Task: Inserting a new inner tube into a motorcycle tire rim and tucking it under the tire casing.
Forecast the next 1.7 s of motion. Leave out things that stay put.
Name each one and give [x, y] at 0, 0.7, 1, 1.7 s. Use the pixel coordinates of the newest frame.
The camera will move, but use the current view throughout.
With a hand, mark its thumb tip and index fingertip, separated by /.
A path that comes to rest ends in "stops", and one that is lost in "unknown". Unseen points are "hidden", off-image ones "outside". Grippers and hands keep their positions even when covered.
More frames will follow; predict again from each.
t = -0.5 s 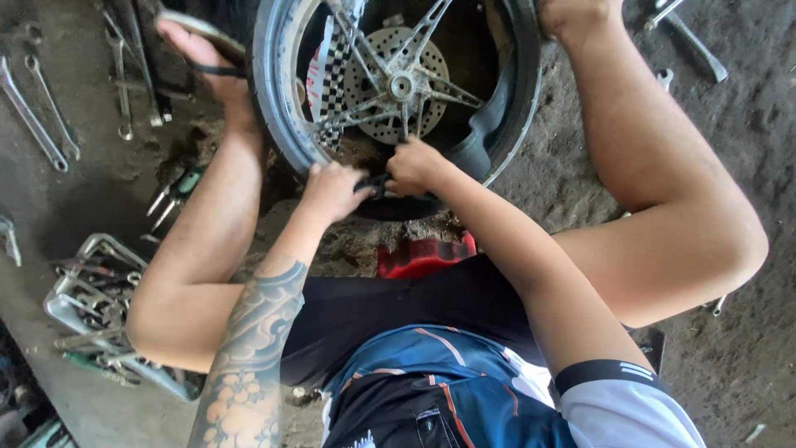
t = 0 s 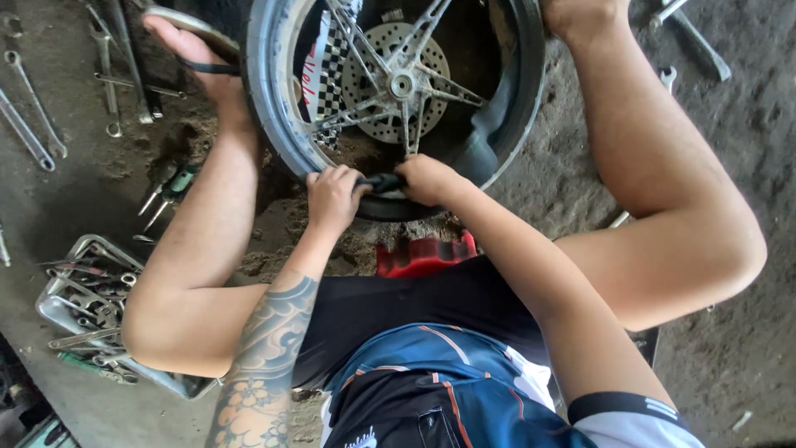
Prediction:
black rubber inner tube: [474, 157] [465, 166] [469, 168] [459, 143]
left hand: [368, 191]/[361, 183] [384, 215]/[385, 207] [385, 204]/[383, 201] [258, 75]/[283, 65]
right hand: [403, 195]/[402, 185] [384, 194]/[380, 179] [390, 191]/[387, 184] [395, 190]/[382, 189]

